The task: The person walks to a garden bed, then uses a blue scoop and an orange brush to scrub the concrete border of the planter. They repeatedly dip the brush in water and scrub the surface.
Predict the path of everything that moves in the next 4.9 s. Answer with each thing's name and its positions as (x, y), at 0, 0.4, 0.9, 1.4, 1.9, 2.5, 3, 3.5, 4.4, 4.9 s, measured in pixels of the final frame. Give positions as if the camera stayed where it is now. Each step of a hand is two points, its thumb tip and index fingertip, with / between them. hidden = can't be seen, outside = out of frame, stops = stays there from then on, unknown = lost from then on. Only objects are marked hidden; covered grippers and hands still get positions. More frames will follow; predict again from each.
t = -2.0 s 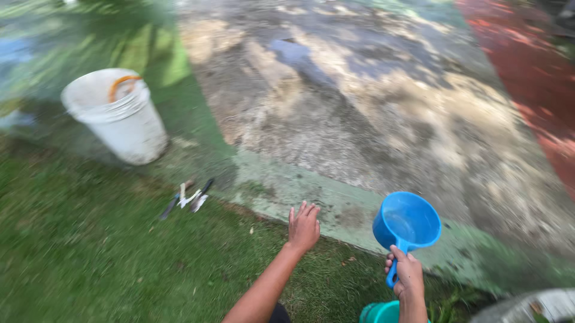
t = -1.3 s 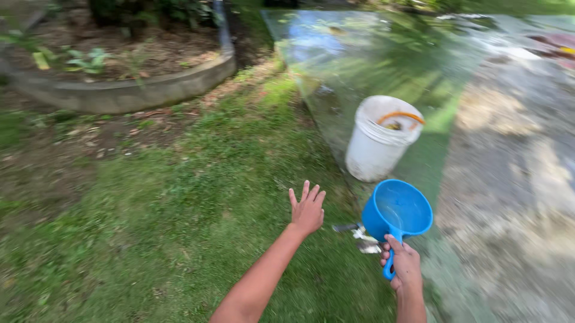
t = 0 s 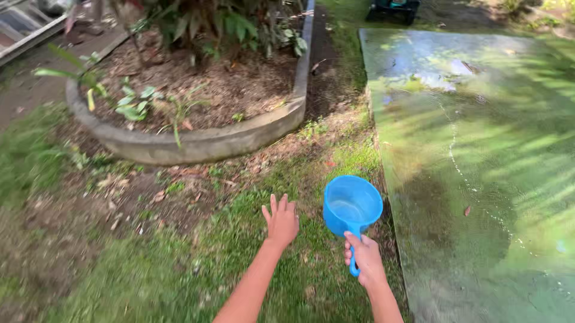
light blue plastic scoop: (352, 212) (396, 100) (416, 38) outside outside outside outside outside outside outside
left hand: (294, 219)/(292, 204) (354, 120)/(358, 104) (381, 55)/(383, 40) (424, 21)/(425, 12) outside outside outside outside outside outside
right hand: (348, 235)/(349, 242) (397, 117)/(390, 123) (417, 46)/(412, 51) (454, 7)/(452, 10) outside outside outside outside outside outside

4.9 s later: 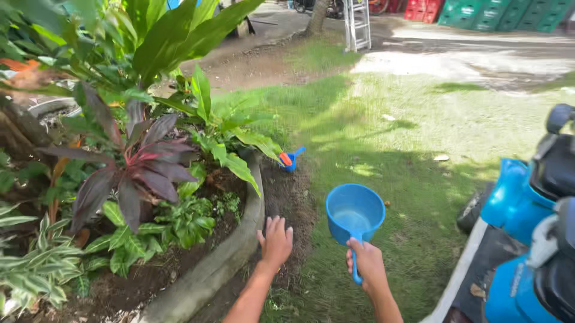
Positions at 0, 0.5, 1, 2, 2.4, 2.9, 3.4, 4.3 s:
light blue plastic scoop: (355, 219) (364, 125) (352, 99) (299, 141) (302, 164) (309, 165) (315, 152) (328, 239)
darker blue plastic scoop: (288, 161) (288, 161) (288, 161) (288, 161) (285, 161) (292, 156) (286, 166) (262, 210)
orange scrub brush: (285, 159) (285, 159) (285, 159) (285, 159) (282, 158) (290, 152) (283, 162) (254, 209)
left hand: (291, 229)/(282, 218) (343, 118)/(336, 124) (342, 107)/(339, 109) (304, 143)/(295, 149) (307, 166)/(299, 173) (315, 166)/(309, 173) (324, 153)/(318, 162) (341, 234)/(344, 253)
right hand: (352, 239)/(346, 245) (367, 139)/(364, 145) (365, 104)/(364, 111) (299, 127)/(295, 123) (296, 153)/(291, 151) (305, 155)/(306, 154) unknown

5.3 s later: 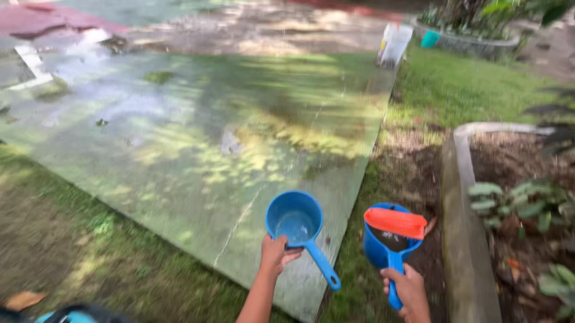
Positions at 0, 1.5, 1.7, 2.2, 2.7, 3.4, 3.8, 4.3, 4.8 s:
light blue plastic scoop: (296, 225) (318, 54) (313, 45) (322, 31) (322, 16) (330, 3) outside outside outside
darker blue plastic scoop: (392, 240) (356, 49) (350, 40) (352, 27) (348, 4) outside outside outside outside
orange scrub brush: (395, 223) (360, 43) (354, 36) (354, 23) (350, 1) outside outside outside outside
left hand: (286, 238)/(283, 225) (314, 57)/(312, 59) (309, 47)/(307, 50) (318, 33)/(317, 34) (319, 17)/(318, 18) (328, 4)/(326, 5) outside outside outside
right hand: (384, 269)/(387, 269) (354, 61)/(355, 62) (347, 53)/(349, 53) (349, 38)/(350, 39) (346, 14)/(347, 15) (353, 3)/(354, 4) outside outside outside

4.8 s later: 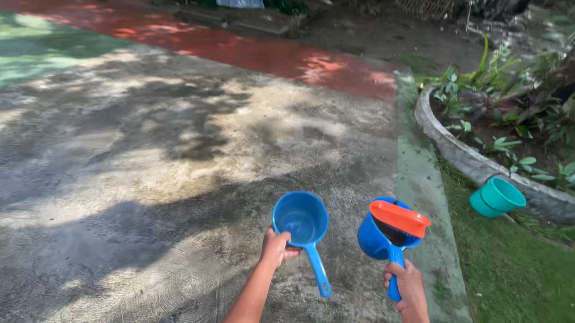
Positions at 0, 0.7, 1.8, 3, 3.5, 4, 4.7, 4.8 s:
light blue plastic scoop: (302, 225) (360, 123) (411, 88) (412, 109) (431, 119) (457, 127) (500, 153) (507, 161)
darker blue plastic scoop: (389, 233) (413, 116) (442, 86) (412, 128) stops
orange scrub brush: (400, 218) (419, 107) (444, 80) (412, 125) stops
left hand: (291, 237)/(287, 223) (355, 125)/(351, 123) (410, 86)/(402, 88) (410, 109)/(409, 108) (427, 118)/(420, 113) (448, 125)/(443, 124) (476, 147)/(480, 144) (480, 151)/(484, 147)
right hand: (390, 268)/(392, 266) (413, 134)/(413, 134) (442, 96)/(441, 97) (413, 136)/(413, 136) (438, 123)/(433, 126) (454, 130)/(452, 132) (489, 156)/(487, 158) (497, 163)/(496, 167)

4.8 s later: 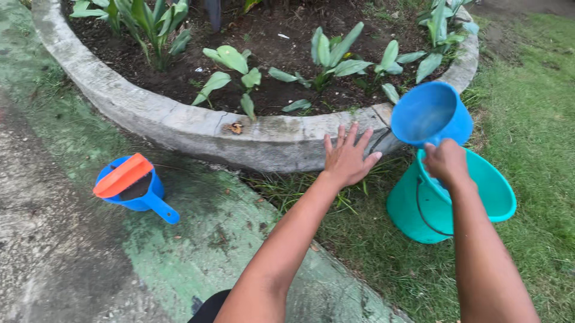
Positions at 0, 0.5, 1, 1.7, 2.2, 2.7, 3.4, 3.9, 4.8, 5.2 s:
light blue plastic scoop: (431, 119) (463, 184) (455, 180) (413, 98) (214, 76) (128, 77) (107, 77) (113, 81) stops
darker blue plastic scoop: (133, 188) (133, 188) (133, 188) (133, 188) (133, 188) (133, 188) (133, 188) (137, 191) (114, 163) (90, 154)
orange scrub brush: (123, 176) (123, 176) (123, 176) (123, 176) (123, 176) (123, 176) (123, 176) (117, 181) (156, 75) (167, 93)
left hand: (378, 154)/(369, 127) (400, 179)/(391, 153) (391, 178)/(382, 154) (274, 128)/(262, 100) (162, 135)/(158, 126) (82, 174)/(80, 173) (119, 181)/(118, 179) (117, 189)/(115, 187) (80, 166)/(78, 163) (61, 150)/(59, 148)
right hand: (425, 148)/(429, 159) (454, 189)/(452, 190) (459, 180)/(460, 185) (415, 122)/(420, 125) (217, 100)/(221, 99) (131, 99)/(134, 97) (108, 110)/(99, 90) (128, 171)/(123, 170) (164, 69)/(157, 65) (175, 96)/(169, 83)

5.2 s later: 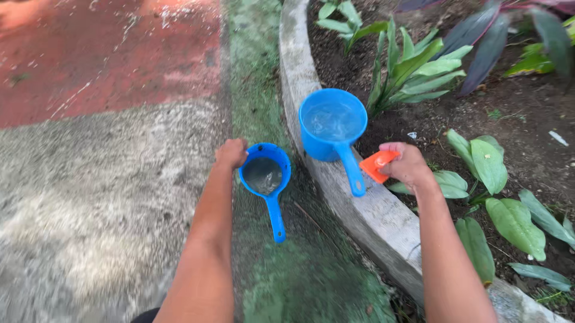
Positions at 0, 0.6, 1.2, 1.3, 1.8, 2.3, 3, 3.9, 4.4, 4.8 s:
light blue plastic scoop: (332, 128) (332, 128) (333, 128) (334, 121) (335, 123) (338, 123) (338, 122) (338, 123) (333, 116) (336, 120)
darker blue plastic scoop: (265, 174) (244, 151) stops
orange scrub brush: (379, 165) (370, 110) (334, 115) (347, 97) (368, 196) (400, 205) (360, 189) (418, 217) (477, 238) (375, 188)
left hand: (245, 153)/(244, 148) (332, 154)/(332, 160) (360, 153)/(359, 159) (353, 147)/(352, 156) (338, 148)/(332, 160) (338, 144)/(329, 154) (327, 146)/(320, 152) (324, 147)/(316, 143) (320, 143)/(316, 145) (336, 147)/(333, 147)
right hand: (382, 168)/(382, 147) (374, 96)/(397, 96) (347, 130)/(355, 121) (356, 116)/(368, 110) (359, 194)/(387, 190) (385, 201)/(415, 198) (352, 198)/(385, 187) (395, 218)/(427, 224) (442, 227)/(485, 226) (361, 196)/(393, 182)

